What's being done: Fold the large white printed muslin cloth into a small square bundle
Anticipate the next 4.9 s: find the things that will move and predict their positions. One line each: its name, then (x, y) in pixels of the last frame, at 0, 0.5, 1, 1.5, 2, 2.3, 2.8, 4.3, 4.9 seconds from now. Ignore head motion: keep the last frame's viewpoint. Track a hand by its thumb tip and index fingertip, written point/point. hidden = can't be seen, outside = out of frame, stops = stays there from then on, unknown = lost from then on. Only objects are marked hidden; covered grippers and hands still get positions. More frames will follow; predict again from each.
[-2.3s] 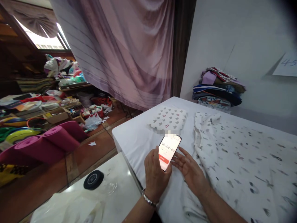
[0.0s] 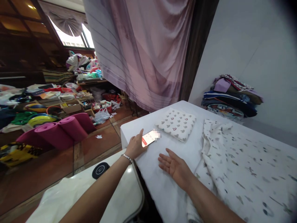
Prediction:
smartphone: (149, 138) (143, 128) (145, 128) (142, 129) stops
large white printed muslin cloth: (253, 177) (253, 177) (253, 177) (253, 177) outside outside hidden hidden outside
left hand: (146, 145)/(143, 129) (139, 135)/(137, 122) (146, 133)/(143, 121) (208, 157)/(201, 158) (214, 140)/(208, 137) (254, 173)/(258, 170) (256, 197)/(262, 186) outside (192, 175)/(194, 172)
right hand: (171, 153)/(166, 149) (195, 183)/(183, 174) (259, 212)/(237, 196) outside/(259, 218) outside outside (281, 175)/(268, 168) outside outside

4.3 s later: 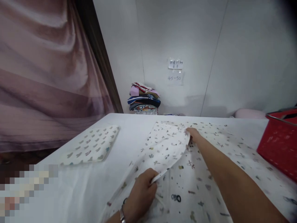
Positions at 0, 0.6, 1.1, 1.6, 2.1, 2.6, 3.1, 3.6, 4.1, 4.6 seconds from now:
large white printed muslin cloth: (193, 170) (144, 178) (110, 164) (99, 161) (98, 165) (98, 166) (96, 166) (95, 165) (104, 153) (113, 184)
left hand: (152, 186)/(158, 185) (88, 207)/(94, 199) (48, 177)/(58, 173) (61, 183)/(65, 181) (61, 183)/(69, 175) (70, 177)/(67, 179) (64, 175)/(62, 180) (62, 176)/(59, 182) (65, 175)/(67, 179) (67, 172)/(68, 175)
right hand: (186, 128)/(186, 129) (166, 110)/(164, 108) (142, 95)/(138, 94) (123, 108)/(121, 108) (111, 130)/(110, 130) (109, 134)/(109, 134) (107, 133)/(108, 133) (104, 137)/(104, 133) (88, 157)/(90, 151) outside/(104, 219)

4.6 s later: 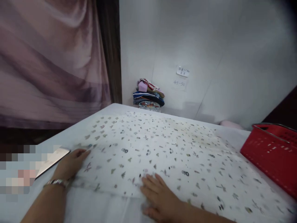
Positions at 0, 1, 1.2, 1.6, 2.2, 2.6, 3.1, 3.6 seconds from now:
large white printed muslin cloth: (165, 155) (162, 149) (162, 151) (158, 147) (157, 147) (157, 147) (157, 148) (161, 151)
left hand: (91, 150)/(88, 154) (77, 167)/(74, 170) unknown
right hand: (147, 217)/(140, 188) (134, 208)/(130, 199) (132, 195)/(129, 199) (134, 182)/(134, 187) (138, 192)/(135, 200) (139, 185)/(135, 191) (140, 193)/(130, 196) (156, 197)/(139, 194)

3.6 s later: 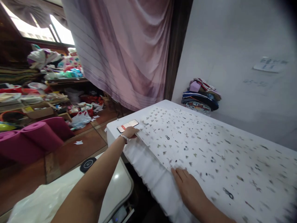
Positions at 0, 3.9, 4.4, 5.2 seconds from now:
large white printed muslin cloth: (200, 149) (208, 155) (215, 159) (227, 174)
right hand: (184, 182)/(171, 169) (177, 184)/(169, 179) (176, 185)/(173, 179) (221, 219)/(213, 215)

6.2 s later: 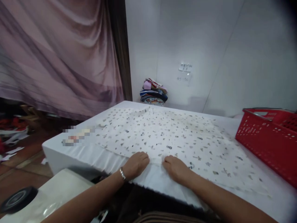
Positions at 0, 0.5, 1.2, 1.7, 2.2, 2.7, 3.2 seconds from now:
large white printed muslin cloth: (165, 133) (164, 134) (161, 128) (170, 129) (163, 131) (163, 117) (161, 134)
left hand: (148, 163)/(146, 165) (145, 159)/(148, 162) (142, 160)/(150, 159) unknown

